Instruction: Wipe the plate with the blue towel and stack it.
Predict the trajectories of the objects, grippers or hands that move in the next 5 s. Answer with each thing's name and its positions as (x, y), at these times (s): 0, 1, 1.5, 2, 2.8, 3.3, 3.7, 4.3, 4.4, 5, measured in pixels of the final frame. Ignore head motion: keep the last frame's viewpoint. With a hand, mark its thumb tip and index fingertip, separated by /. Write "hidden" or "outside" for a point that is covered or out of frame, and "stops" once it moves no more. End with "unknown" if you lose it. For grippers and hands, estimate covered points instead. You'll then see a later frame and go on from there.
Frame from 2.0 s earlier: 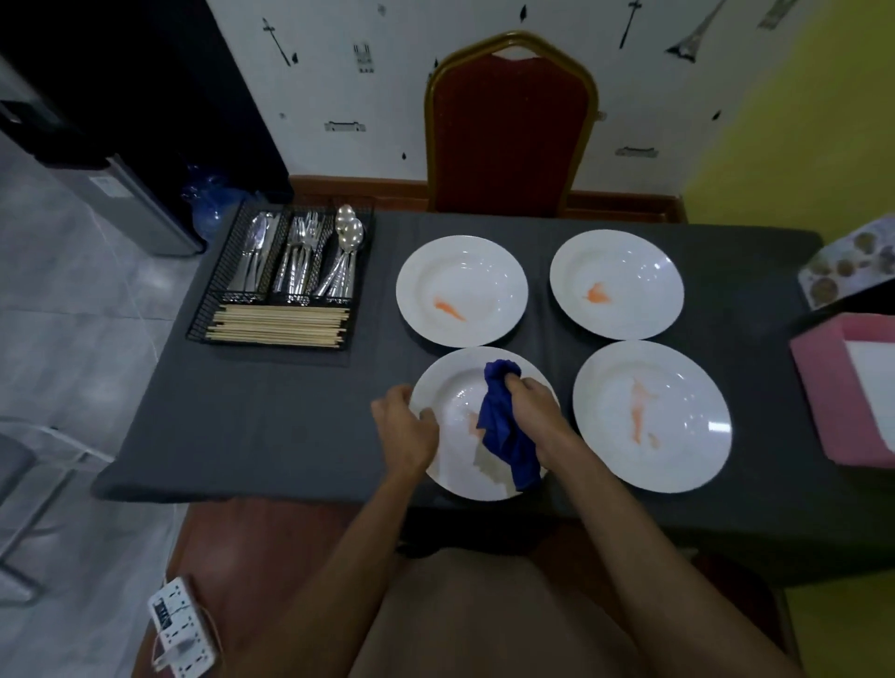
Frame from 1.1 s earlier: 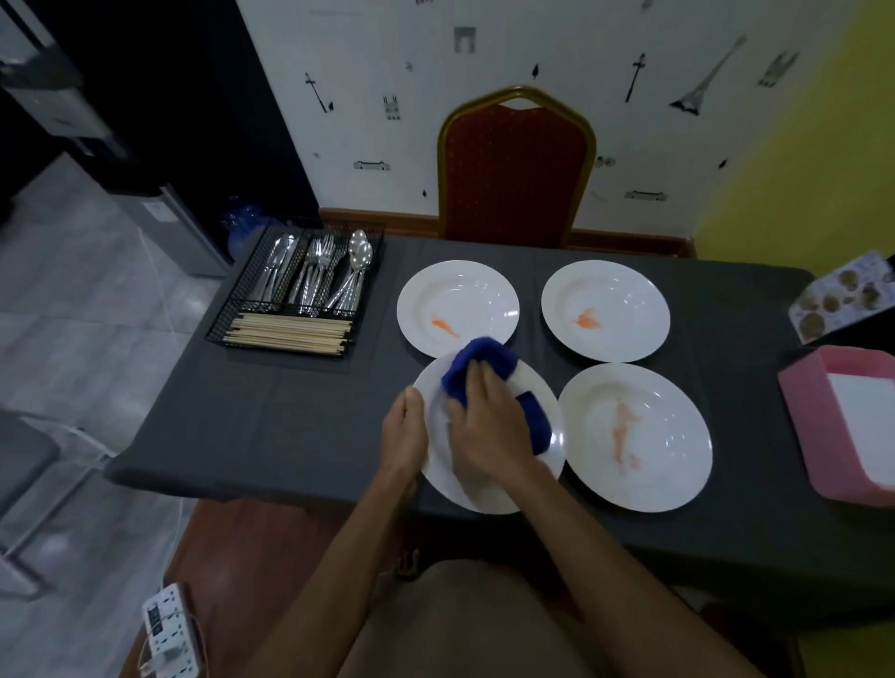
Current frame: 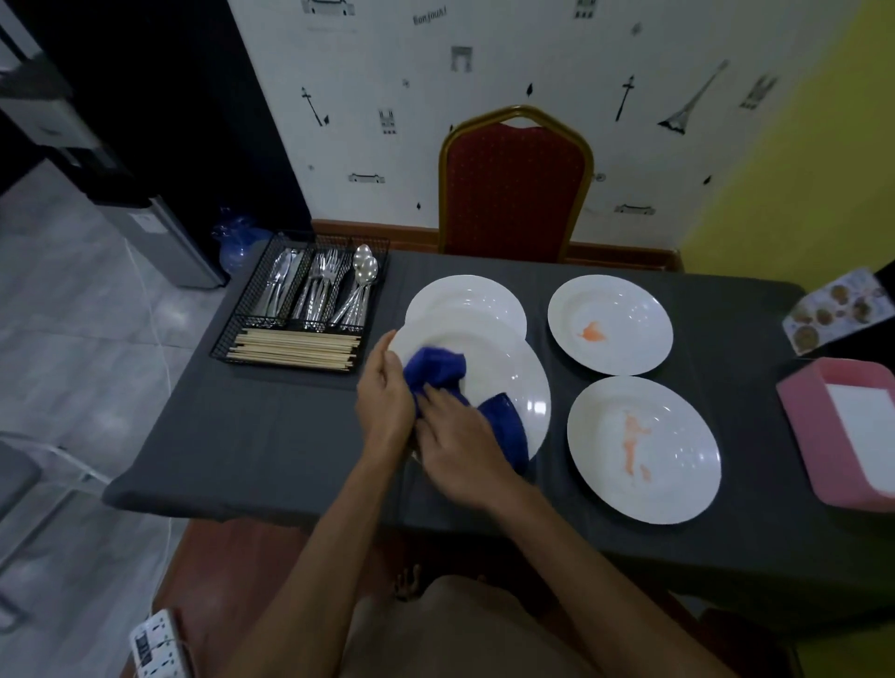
blue towel: (454, 391) (451, 389) (451, 403) (481, 392) (435, 409) (443, 417) (496, 379) (496, 389) (469, 408) (509, 371)
white plate: (468, 391) (453, 382) (445, 371) (429, 370) (463, 410) (440, 402) (434, 375) (442, 383) (450, 382) (439, 370)
left hand: (386, 352)/(394, 331) (369, 334)/(388, 322) (358, 334)/(377, 328) (341, 324)/(350, 300) (382, 354)/(401, 337) (363, 346)/(383, 327) (355, 328)/(371, 308) (364, 327)/(383, 309) (364, 328)/(382, 310) (359, 311)/(379, 296)
right hand: (415, 421)/(405, 392) (423, 436)/(421, 395) (427, 450)/(425, 413) (462, 456)/(448, 398) (416, 471)/(391, 414) (427, 480)/(405, 424) (469, 408)/(476, 362) (481, 420)/(487, 397) (448, 447)/(448, 431) (469, 396)/(473, 376)

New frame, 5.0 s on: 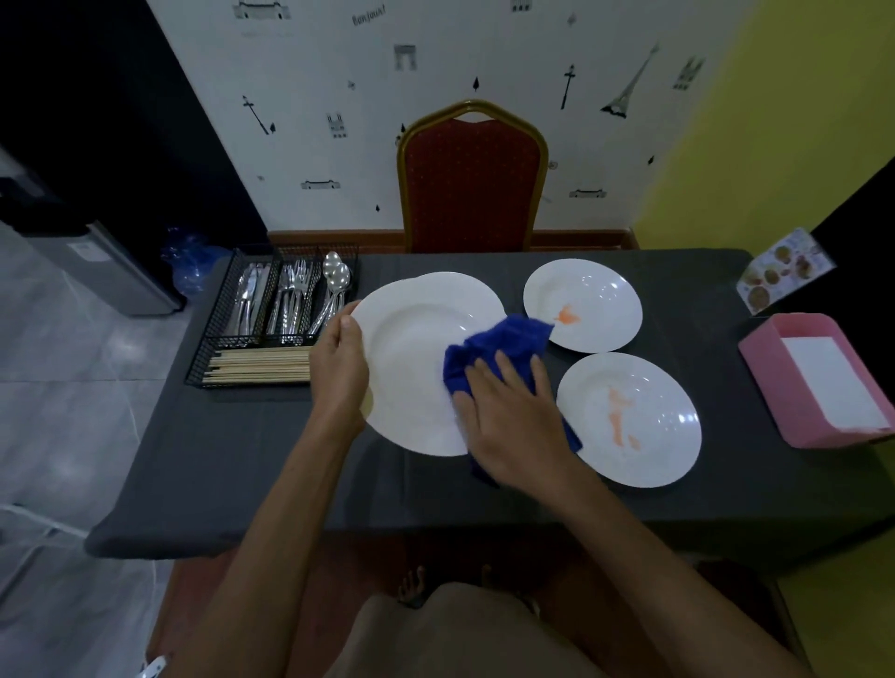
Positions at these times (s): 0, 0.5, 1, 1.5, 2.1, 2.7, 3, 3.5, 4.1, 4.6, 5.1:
blue towel: (501, 361) (452, 337) (488, 364) (514, 407) (540, 397) (533, 394) (522, 367) (522, 394) (542, 390) (538, 371) (521, 365)
white plate: (434, 368) (489, 394) (466, 415) (475, 445) (489, 433) (483, 429) (484, 407) (476, 451) (488, 431) (480, 387) (485, 402)
left hand: (345, 318)/(364, 302) (399, 320)/(428, 331) (434, 315)/(456, 308) (469, 336)/(489, 332) (457, 337)/(456, 289) (445, 337)/(436, 303) (445, 305)/(438, 274) (471, 319)/(485, 310) (430, 313)/(450, 327) (395, 317)/(391, 294) (417, 313)/(414, 293)
right hand: (467, 390)/(466, 370) (435, 384)/(429, 323) (454, 340)/(483, 315) (481, 373)/(511, 350) (507, 358)/(536, 347) (499, 359)/(533, 345) (492, 334)/(530, 315) (474, 369)/(498, 341) (500, 361)/(519, 340) (512, 335)/(547, 327) (493, 338)/(531, 314)

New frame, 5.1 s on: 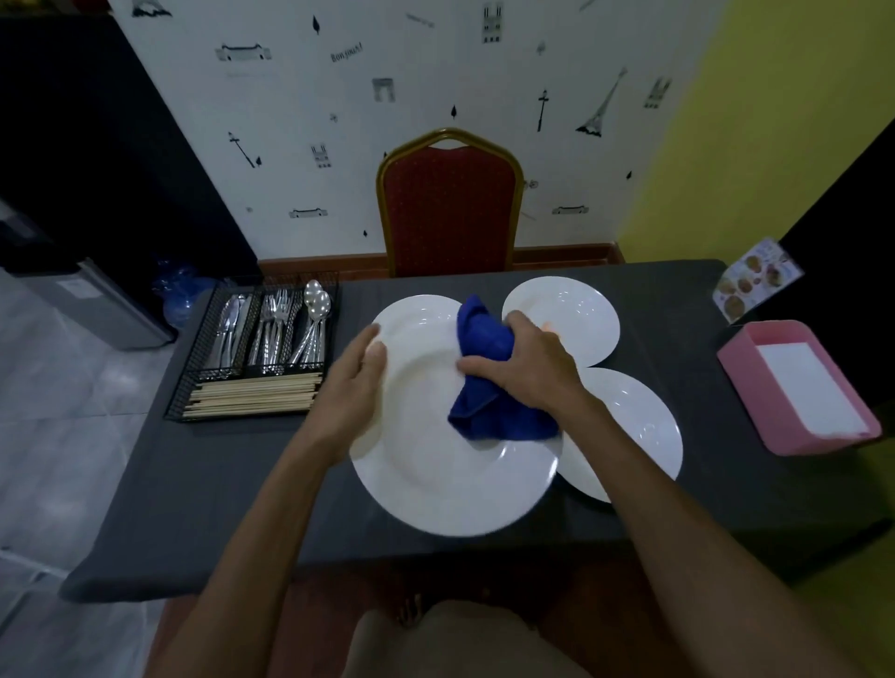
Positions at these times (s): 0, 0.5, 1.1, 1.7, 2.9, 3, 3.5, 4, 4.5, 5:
blue towel: (489, 387) (422, 426) (399, 428) (412, 421) (452, 398) (454, 399) (469, 390) (443, 373) (524, 406) (468, 386)
white plate: (454, 426) (438, 381) (445, 399) (458, 427) (410, 400) (417, 396) (399, 337) (468, 411) (434, 407) (485, 407)
left hand: (381, 341)/(381, 321) (336, 338)/(350, 334) (336, 348)/(321, 326) (360, 359)/(379, 347) (405, 294)/(432, 347) (402, 316)/(426, 352) (340, 317)/(369, 336) (384, 341)/(412, 326) (331, 373)/(344, 346) (388, 365)/(411, 339)
right hand: (459, 362)/(498, 336) (408, 443)/(404, 411) (384, 438)/(384, 431) (398, 438)/(387, 391) (449, 411)/(466, 383) (449, 428)/(464, 395) (477, 400)/(482, 356) (419, 372)/(414, 332) (525, 362)/(517, 337) (431, 416)/(421, 382)

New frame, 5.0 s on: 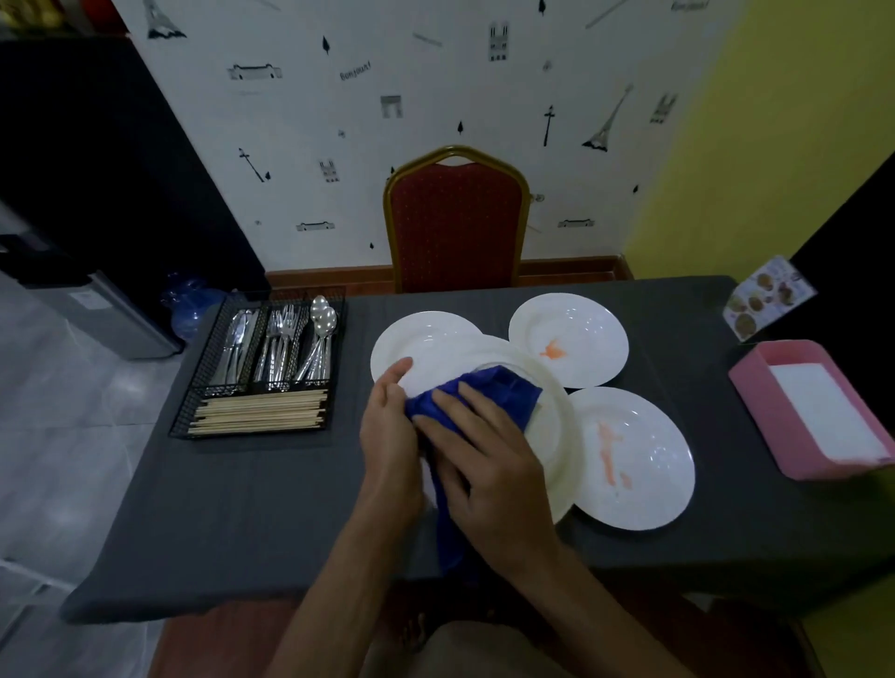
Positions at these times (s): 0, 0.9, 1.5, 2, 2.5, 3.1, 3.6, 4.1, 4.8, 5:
blue towel: (475, 412) (482, 425) (464, 435) (479, 438) (450, 442) (456, 411) (452, 444) (423, 429) (511, 430) (498, 432)
white plate: (492, 433) (443, 415) (453, 419) (434, 428) (410, 404) (443, 453) (391, 402) (462, 450) (427, 429) (449, 419)
left hand: (394, 389)/(417, 363) (354, 385)/(368, 358) (360, 385)/(379, 360) (340, 384)/(359, 361) (325, 389)/(332, 355) (360, 386)/(381, 366) (302, 396)/(317, 365) (347, 393)/(364, 373) (323, 392)/(343, 379) (374, 359)/(360, 344)
right hand: (437, 443)/(428, 407) (473, 419)/(466, 391) (437, 466)/(423, 412) (477, 380)/(468, 349) (431, 463)/(426, 413) (448, 353)/(452, 360) (446, 456)/(442, 414) (395, 386)/(388, 377) (519, 364)/(512, 401) (515, 351)/(512, 370)

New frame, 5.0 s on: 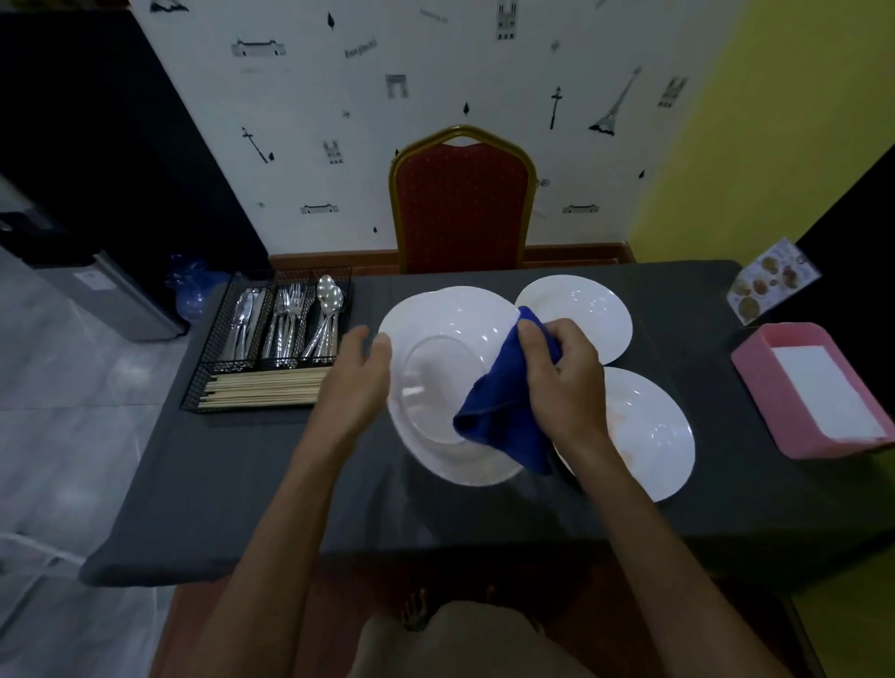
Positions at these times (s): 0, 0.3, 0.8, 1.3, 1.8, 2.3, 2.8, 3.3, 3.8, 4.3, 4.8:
blue towel: (506, 401) (432, 479) (473, 424) (457, 399) (413, 408) (465, 453) (425, 491) (410, 494) (430, 488) (449, 448) (485, 395)
white plate: (459, 389) (440, 383) (463, 411) (451, 410) (463, 421) (409, 437) (375, 483) stops
left hand: (385, 330)/(371, 317) (412, 339)/(435, 350) (369, 354)/(365, 320) (350, 352)/(371, 326) (361, 365)/(383, 339) (306, 396)/(320, 370) (293, 476)/(311, 459) (292, 473)/(305, 462) (301, 474)/(315, 450) (363, 416)/(371, 400) (395, 356)/(371, 355)
right hand: (524, 323)/(521, 341) (425, 405)/(429, 412) (477, 374)/(484, 365) (452, 391)/(451, 355) (413, 405)/(405, 359) (474, 409)/(484, 419) (431, 452)/(442, 457) (421, 454)/(428, 465) (438, 448)/(442, 457) (469, 407)/(465, 430) (502, 353)/(510, 364)

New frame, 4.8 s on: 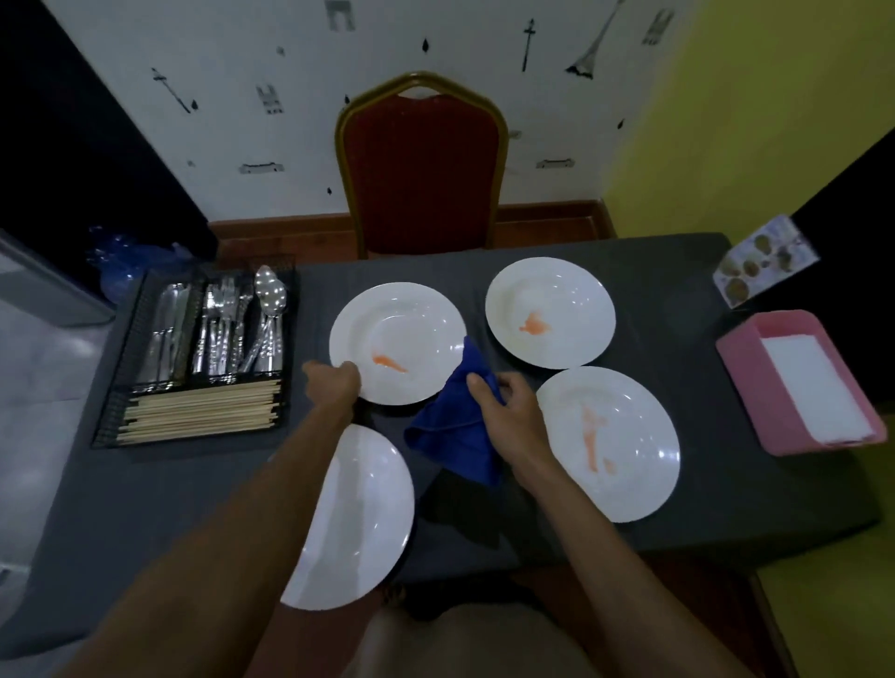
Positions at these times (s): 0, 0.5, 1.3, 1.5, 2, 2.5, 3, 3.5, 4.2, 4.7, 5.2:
blue towel: (454, 422) (478, 411) (422, 393) (403, 425) (400, 449) (387, 479) (440, 469) (481, 411) (416, 474) (461, 420) (419, 394)
white plate: (399, 343) (400, 335) (429, 414) (424, 404) (428, 419) (434, 404) (419, 400) (446, 418) (455, 421) (403, 387) (441, 417)
left hand: (348, 369)/(322, 367) (341, 350)/(336, 347) (337, 350)/(333, 315) (330, 346)/(340, 313) (354, 341)/(377, 325) (330, 339)/(353, 326) (311, 337)/(333, 332) (335, 329)/(359, 305) (346, 338)/(382, 336) (290, 311)/(321, 294) (327, 341)/(362, 347)
right hand: (472, 374)/(482, 382) (498, 366)/(500, 377) (422, 388)/(420, 358) (384, 433)/(363, 414) (408, 469)/(384, 423) (373, 475)/(370, 436) (444, 438)/(434, 426) (502, 381)/(493, 374) (405, 462)/(394, 462) (461, 416)/(454, 395) (394, 408)/(381, 360)

